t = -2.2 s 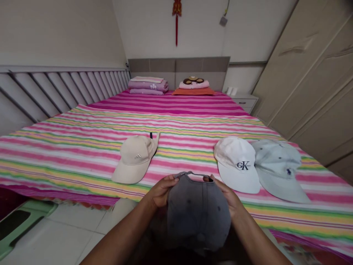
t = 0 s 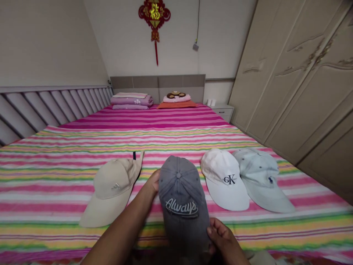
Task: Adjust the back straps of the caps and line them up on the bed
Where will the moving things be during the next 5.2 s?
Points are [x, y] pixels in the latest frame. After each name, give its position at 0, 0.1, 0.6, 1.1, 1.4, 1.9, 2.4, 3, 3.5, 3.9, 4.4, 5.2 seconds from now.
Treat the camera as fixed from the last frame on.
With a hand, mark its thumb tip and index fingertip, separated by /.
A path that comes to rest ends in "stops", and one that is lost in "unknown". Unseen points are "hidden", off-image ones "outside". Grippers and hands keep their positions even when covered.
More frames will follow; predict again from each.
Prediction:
gray Always cap: [183, 200] [186, 193] [190, 184] [189, 184] [189, 183] stops
left hand: [171, 170]/[177, 168] [174, 163]/[180, 161] [180, 159]/[183, 158] [178, 158]/[181, 161] [175, 166]/[177, 168] [176, 171]/[176, 170] [172, 169]/[173, 172] [186, 160]/[184, 159] [186, 158]/[185, 159] [185, 157]/[184, 159] [183, 155]/[183, 157] [182, 155]/[182, 158]
right hand: [205, 227]/[203, 228] [206, 214]/[204, 216] [205, 201]/[207, 196] [207, 200]/[207, 197] [205, 201]/[207, 199] [203, 201]/[205, 199] [202, 205]/[206, 199] [197, 212]/[204, 202] [200, 214]/[200, 203] stops

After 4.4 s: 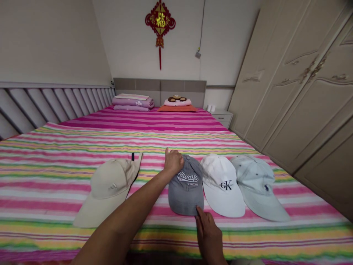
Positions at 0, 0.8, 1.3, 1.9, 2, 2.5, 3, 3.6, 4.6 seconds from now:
beige cap: [107, 188] [107, 188] [107, 188] [107, 188] [107, 188] [107, 188] [109, 189] [76, 193] [71, 177]
left hand: [182, 158]/[182, 161] [180, 158]/[180, 161] [180, 158]/[180, 161] [180, 158]/[180, 160] [180, 158]/[180, 160] [142, 206]/[144, 206] [97, 220]/[94, 216] [65, 223]/[62, 217] [56, 214]/[49, 213]
right hand: [198, 218]/[197, 206] [197, 218]/[197, 207] [198, 218]/[197, 207] [198, 217]/[198, 207] [198, 218]/[198, 207] [199, 219]/[198, 216] [196, 232]/[197, 227] [196, 232]/[196, 228] [196, 236]/[196, 230]

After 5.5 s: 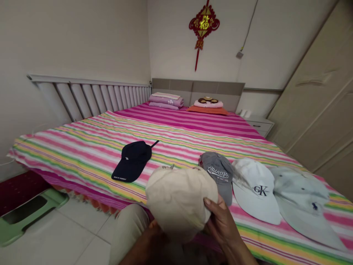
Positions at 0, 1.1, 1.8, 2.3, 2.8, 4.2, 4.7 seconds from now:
beige cap: [180, 202] [187, 239] [187, 244] [192, 250] [193, 248] [198, 251] [197, 251]
left hand: [168, 230]/[171, 221] [168, 208]/[170, 201] [182, 201]/[183, 200] [193, 207]/[194, 202] [193, 205]/[193, 201] [204, 213]/[204, 207] [204, 212]/[204, 207]
right hand: [204, 197]/[202, 178] [218, 231]/[203, 209] [237, 210]/[227, 211] [212, 207]/[208, 214] [210, 210]/[209, 219] [210, 216]/[213, 226] [209, 214]/[214, 225]

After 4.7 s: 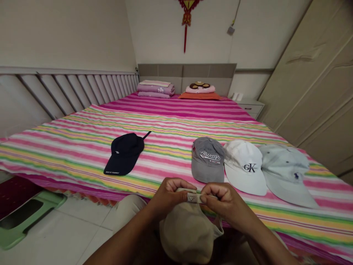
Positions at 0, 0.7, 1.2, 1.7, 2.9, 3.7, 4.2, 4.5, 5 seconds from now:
left hand: [194, 195]/[195, 190] [194, 202]/[192, 190] [196, 202]/[195, 192] [196, 199]/[194, 188] [194, 201]/[191, 189] [192, 198]/[190, 188] [191, 197]/[190, 188] [195, 201]/[192, 190] [195, 205]/[193, 193]
right hand: [200, 196]/[205, 205] [198, 192]/[202, 199] [199, 194]/[203, 201] [199, 191]/[203, 201] [198, 194]/[201, 205] [201, 196]/[199, 197] [199, 199]/[197, 194] [200, 196]/[204, 195] [199, 194]/[201, 196]

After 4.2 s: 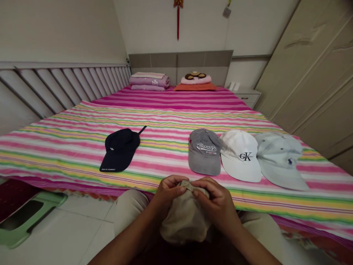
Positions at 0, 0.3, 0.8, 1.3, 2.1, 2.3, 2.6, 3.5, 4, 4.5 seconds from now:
left hand: [187, 189]/[186, 180] [190, 193]/[188, 182] [190, 196]/[189, 185] [192, 193]/[193, 183] [191, 192]/[192, 184] [192, 194]/[192, 185] [190, 194]/[189, 185] [185, 186]/[182, 178] [185, 191]/[181, 180] [182, 182]/[180, 187]
right hand: [195, 190]/[192, 186] [195, 187]/[199, 186] [194, 185]/[197, 187] [194, 185]/[198, 191] [197, 187]/[202, 186] [197, 190]/[203, 188] [199, 185]/[198, 187] [193, 185]/[195, 192] [188, 185]/[192, 192] [188, 184]/[192, 191]

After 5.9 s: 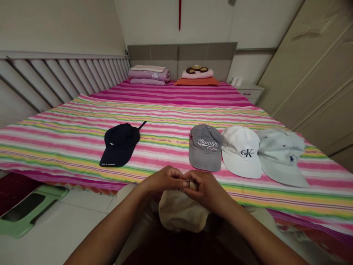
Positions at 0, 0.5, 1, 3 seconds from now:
beige cap: [184, 209] [183, 208] [187, 207] [168, 182]
left hand: [187, 184]/[187, 185] [181, 182]/[181, 183] [181, 178]/[182, 180] unknown
right hand: [184, 190]/[183, 182] [196, 176]/[197, 186] [193, 176]/[197, 181] [196, 157]/[190, 156]

